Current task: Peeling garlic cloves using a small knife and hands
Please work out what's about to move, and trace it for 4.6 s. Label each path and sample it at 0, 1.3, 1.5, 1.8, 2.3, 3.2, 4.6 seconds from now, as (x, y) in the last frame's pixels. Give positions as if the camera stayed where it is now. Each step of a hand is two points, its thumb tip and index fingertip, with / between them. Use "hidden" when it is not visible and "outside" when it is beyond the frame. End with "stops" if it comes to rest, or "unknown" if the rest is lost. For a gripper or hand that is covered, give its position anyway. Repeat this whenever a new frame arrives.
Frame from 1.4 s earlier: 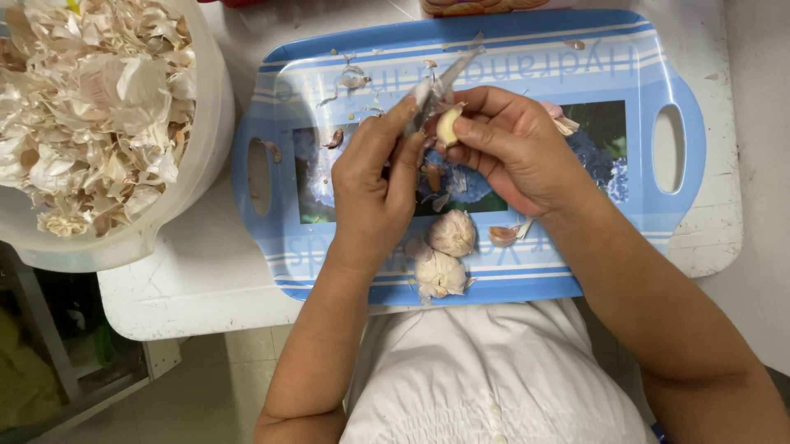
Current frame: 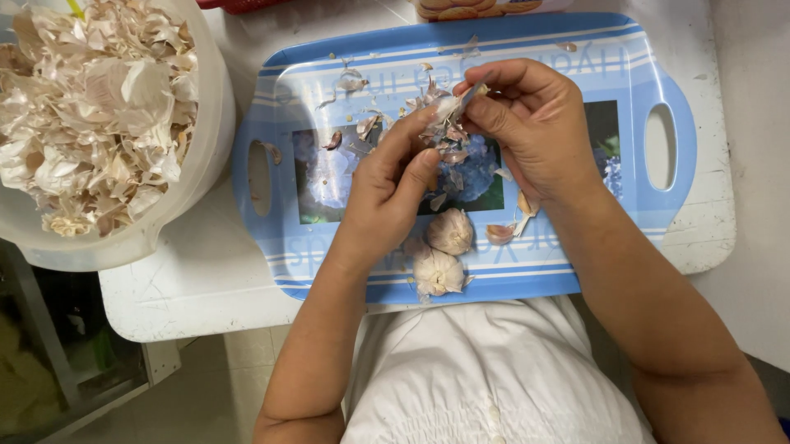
plump garlic clove: (473, 96) (457, 103) (460, 103) (460, 107) (455, 103) (453, 108) (444, 103)
left hand: (433, 155)/(436, 113) (438, 156)/(437, 107) (440, 156)/(438, 107) (434, 155)/(438, 107) (433, 149)/(435, 105) (423, 147)/(435, 105) (431, 148)/(427, 96)
right hand: (468, 104)/(470, 77) (470, 122)/(457, 87) (467, 123)/(465, 73) (455, 121)/(488, 37) (452, 118)/(497, 34) (447, 116)/(483, 51) (446, 114)/(447, 91)

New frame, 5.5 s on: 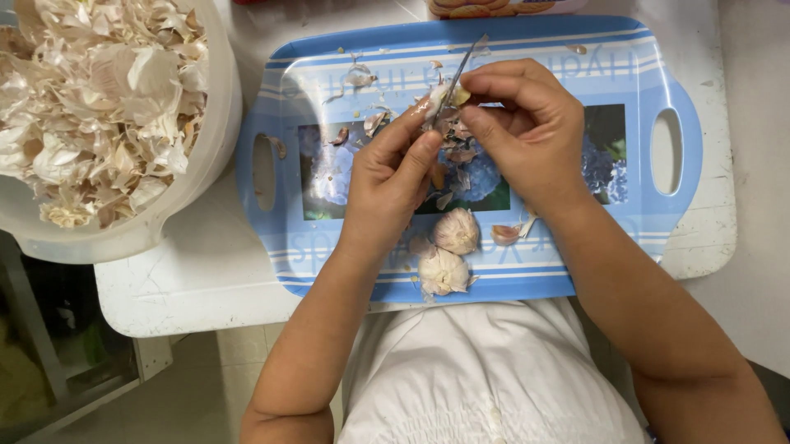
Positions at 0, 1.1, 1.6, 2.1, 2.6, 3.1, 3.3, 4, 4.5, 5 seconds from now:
small knife with dark green handle: (431, 128) (431, 125) (443, 138) (448, 136) (436, 133) (444, 136) (442, 135) (445, 136) (418, 122) (443, 136)
plump garlic clove: (459, 95) (483, 86) (471, 91) (477, 91) (472, 94) stops
left hand: (436, 137)/(441, 103) (436, 136)/(426, 81) (453, 150)/(447, 100) (445, 148)/(452, 105) (441, 142)/(434, 80) (449, 147)/(450, 99) (443, 145)/(449, 101) (450, 148)/(451, 101) (423, 134)/(419, 89) (447, 149)/(449, 102)
right hand: (463, 107)/(467, 82) (498, 82)/(485, 55) (477, 105)/(471, 65) (471, 107)/(476, 72) (481, 100)/(476, 66) (473, 105)/(480, 77) (473, 108)/(484, 84) (471, 106)/(481, 80) (476, 105)/(472, 74) (465, 110)/(470, 84)

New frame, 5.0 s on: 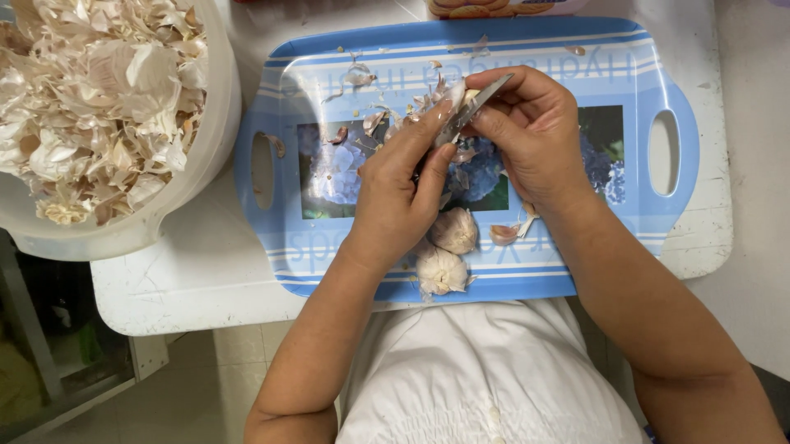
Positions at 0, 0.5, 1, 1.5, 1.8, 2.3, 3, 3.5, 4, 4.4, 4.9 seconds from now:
small knife with dark green handle: (443, 137) (427, 126) (444, 135) (431, 129) (446, 138) (448, 139) (447, 139) (432, 132) (422, 127) (444, 140) (434, 136)
left hand: (447, 149)/(449, 103) (432, 136)/(437, 94) (446, 147)/(451, 105) (435, 142)/(434, 95) (450, 149)/(454, 97) (449, 151)/(453, 104) (445, 150)/(455, 109) (436, 144)/(436, 94) (430, 138)/(427, 91) (448, 150)/(453, 102) (436, 144)/(447, 103)
right hand: (464, 110)/(470, 85) (471, 111)/(479, 65) (461, 115)/(481, 60) (468, 103)/(479, 57) (468, 107)/(481, 52) (475, 107)/(482, 45) (475, 111)/(481, 46) (474, 109)/(472, 47) (480, 102)/(472, 53) (477, 105)/(468, 61) (473, 111)/(461, 58)

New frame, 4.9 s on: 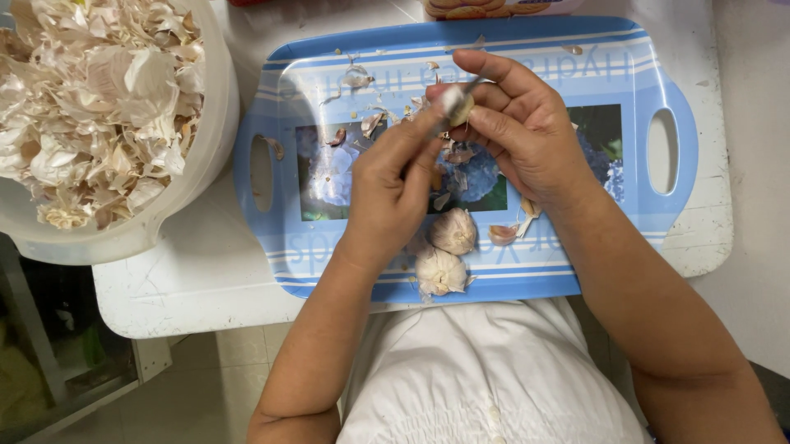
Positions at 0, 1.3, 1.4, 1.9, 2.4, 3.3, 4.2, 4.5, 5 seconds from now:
small knife with dark green handle: (432, 137) (438, 142) (440, 142) (410, 125) (435, 139) (394, 163) (390, 163) (388, 161) (417, 163)
left hand: (434, 145)/(444, 104) (442, 149)/(437, 97) (444, 151)/(448, 102) (418, 134)/(420, 89) (435, 146)/(443, 96) (395, 130)/(409, 148) (377, 119)/(396, 190) (373, 116)/(401, 185) (407, 133)/(442, 95)
right hand: (470, 111)/(458, 59) (471, 107)/(463, 46) (470, 108)/(462, 50) (464, 114)/(456, 52) (474, 102)/(459, 53) (452, 17)/outside (435, 125)/(437, 82) (457, 89)/(454, 86) (423, 105)/(433, 120)

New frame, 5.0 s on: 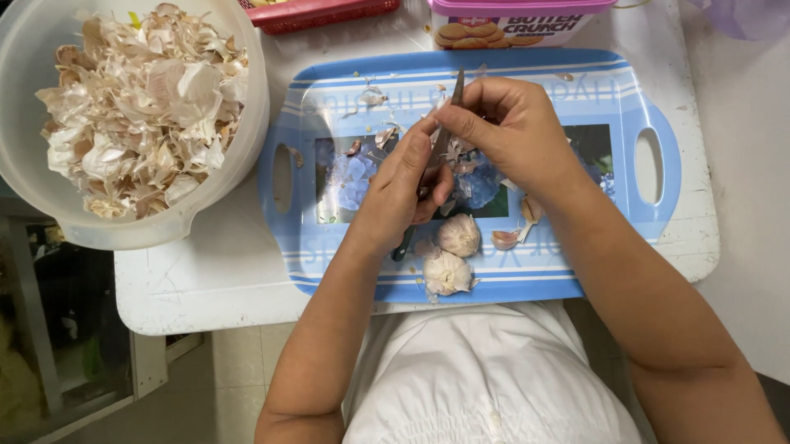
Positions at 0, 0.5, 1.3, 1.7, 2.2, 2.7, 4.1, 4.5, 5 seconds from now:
small knife with dark green handle: (430, 164) (376, 146) (416, 141) (436, 148) (443, 146) (441, 144) (428, 146) (410, 141) (420, 136)
slender garlic clove: (443, 184) (443, 184) (470, 111) (462, 109) (463, 111) (459, 108) (447, 117) (471, 95) (464, 106)
left hand: (422, 134)/(451, 107) (360, 114)/(383, 103) (414, 144)/(422, 110) (442, 156)/(436, 114) (448, 157)/(445, 119) (447, 153)/(445, 121) (429, 141)/(429, 133) (410, 136)/(405, 128) (422, 140)/(418, 108)
right hand: (436, 112)/(445, 126) (456, 164)/(447, 148) (471, 107)/(469, 89) (470, 102)/(466, 87) (464, 113)/(465, 103) (460, 115)/(459, 109) (452, 129)/(447, 103) (477, 99)/(472, 91) (473, 107)/(470, 91)

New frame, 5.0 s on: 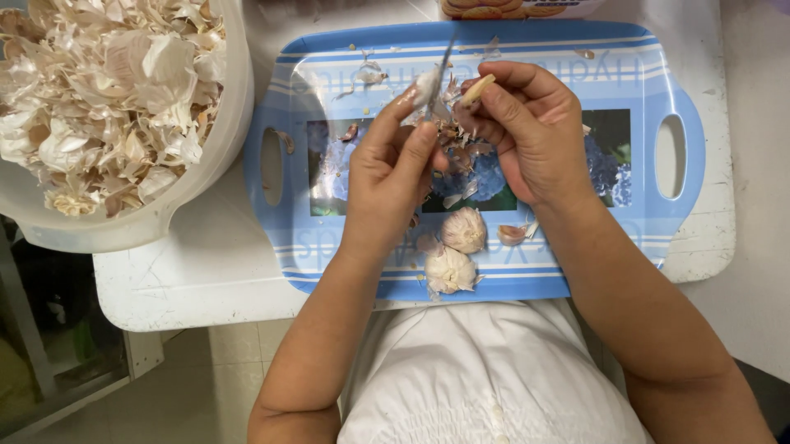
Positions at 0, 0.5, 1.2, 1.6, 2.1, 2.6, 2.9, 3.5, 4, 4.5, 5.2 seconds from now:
small knife with dark green handle: (427, 125) (446, 136) (444, 135) (442, 131) (443, 142) (423, 133) (450, 147) (443, 138) (441, 148) (429, 138) (454, 140)
slender garlic clove: (476, 90) (471, 95) (473, 95) (468, 96) (472, 95) (492, 75) (475, 93) (477, 95) (495, 75) (501, 72) (487, 87)
left hand: (430, 130)/(425, 91) (455, 147)/(452, 102) (449, 144)/(449, 103) (444, 138)/(449, 100) (444, 140)/(455, 106) (425, 130)/(425, 98) (451, 145)/(455, 92) (445, 141)/(451, 98) (440, 145)/(455, 102) (435, 135)/(437, 91) (460, 152)/(456, 102)
right hand: (487, 92)/(485, 72) (467, 105)/(473, 83) (468, 106)/(480, 87) (469, 104)/(477, 91) (464, 108)/(476, 87) (493, 80)/(496, 68) (469, 105)/(482, 83) (475, 102)/(479, 84) (506, 78)/(495, 64) (519, 73)/(510, 65) (499, 83)/(494, 91)

